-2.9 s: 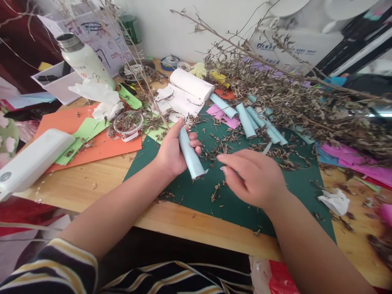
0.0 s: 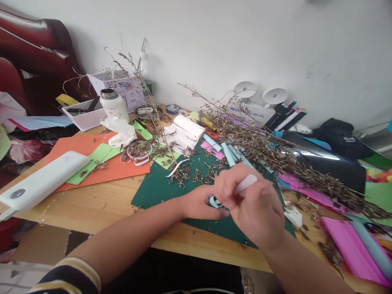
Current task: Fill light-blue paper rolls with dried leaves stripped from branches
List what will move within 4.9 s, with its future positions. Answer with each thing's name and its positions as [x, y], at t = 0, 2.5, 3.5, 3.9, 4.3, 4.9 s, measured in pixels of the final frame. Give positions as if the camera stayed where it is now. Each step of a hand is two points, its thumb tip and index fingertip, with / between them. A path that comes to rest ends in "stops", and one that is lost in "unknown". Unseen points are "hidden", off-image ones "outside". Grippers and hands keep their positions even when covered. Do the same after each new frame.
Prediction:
light-blue paper roll: [214, 202] [215, 202] [194, 156] [194, 160] [202, 163] [198, 161]
thin pale-blue stick: [244, 185] [251, 189] [242, 187] stops
left hand: [229, 214]/[227, 206] [223, 190]/[219, 210] [181, 144]/[200, 161] [179, 142]/[198, 160] [187, 146]/[204, 164] [187, 146]/[202, 162]
right hand: [261, 187]/[231, 200] [260, 225]/[241, 221] [283, 137]/[281, 140] [306, 131]/[299, 132] [314, 156]/[310, 150] [293, 133]/[301, 135]

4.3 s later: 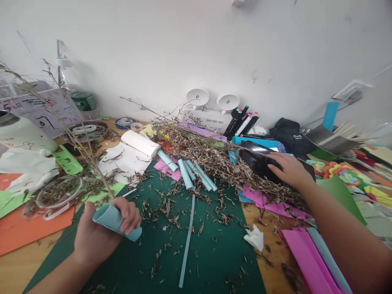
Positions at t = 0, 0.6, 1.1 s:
light-blue paper roll: [116, 221] [118, 215] [122, 212]
left hand: [90, 200]/[122, 221] [100, 194]/[125, 212] [106, 196]/[129, 212]
right hand: [267, 165]/[264, 158] [247, 142]/[255, 142] [245, 148]/[242, 148]

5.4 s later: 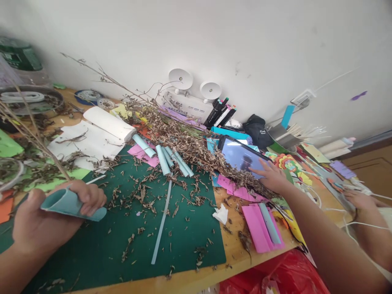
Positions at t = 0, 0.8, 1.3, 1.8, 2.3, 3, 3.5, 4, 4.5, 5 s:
light-blue paper roll: hidden hidden hidden hidden [95, 239] [97, 237] [86, 242] [70, 206] [72, 211] [74, 212]
right hand: [263, 177]/[251, 169] [258, 182]/[243, 174] [263, 183]/[252, 177] [251, 221]/[244, 219] [195, 272]/[184, 273] [188, 256]/[182, 264] [189, 254]/[183, 259] [80, 239]/[75, 210] [79, 242]/[82, 216] [94, 229]/[83, 214]

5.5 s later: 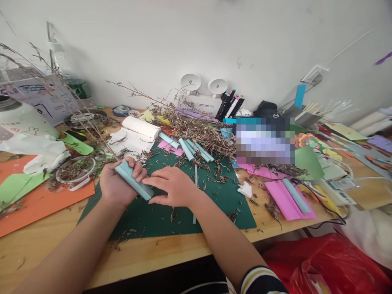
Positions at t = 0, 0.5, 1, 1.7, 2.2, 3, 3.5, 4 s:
light-blue paper roll: [134, 180] [152, 194] [151, 200] [150, 202] [153, 204] [158, 203] [151, 200] [156, 202]
left hand: [123, 160]/[128, 167] [155, 185]/[159, 193] [155, 187]/[161, 197] [155, 193]/[163, 204] [159, 198]/[161, 209] [165, 195]/[165, 207] [155, 189]/[160, 200] [150, 187]/[167, 203]
right hand: [148, 201]/[143, 183] [160, 178]/[150, 172] [160, 184]/[153, 188] [162, 187]/[159, 193] [169, 167]/[174, 174] [203, 157]/[209, 168] [176, 181]/[175, 173] [175, 174]/[172, 171]

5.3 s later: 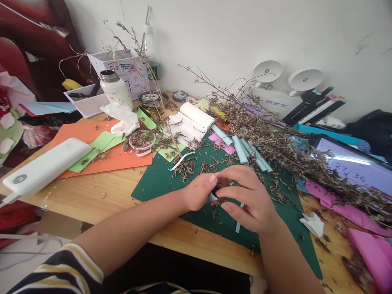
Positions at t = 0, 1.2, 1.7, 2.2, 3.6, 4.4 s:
right hand: [224, 202]/[217, 199] [236, 177]/[233, 179] [236, 204]/[222, 193] [262, 202]/[232, 185] [242, 169]/[237, 168] [297, 172]/[287, 164]

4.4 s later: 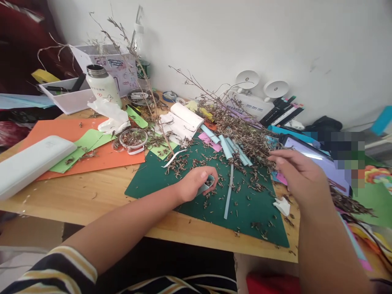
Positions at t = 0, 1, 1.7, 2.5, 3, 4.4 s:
left hand: [212, 171]/[214, 188] [215, 168]/[214, 188] [204, 166]/[212, 188] [213, 183]/[211, 189] [212, 166]/[211, 190] [204, 164]/[213, 189]
right hand: [271, 162]/[263, 157] [244, 162]/[245, 161] [218, 179]/[210, 179] [247, 184]/[243, 179] [235, 165]/[233, 156] [213, 181]/[210, 183]

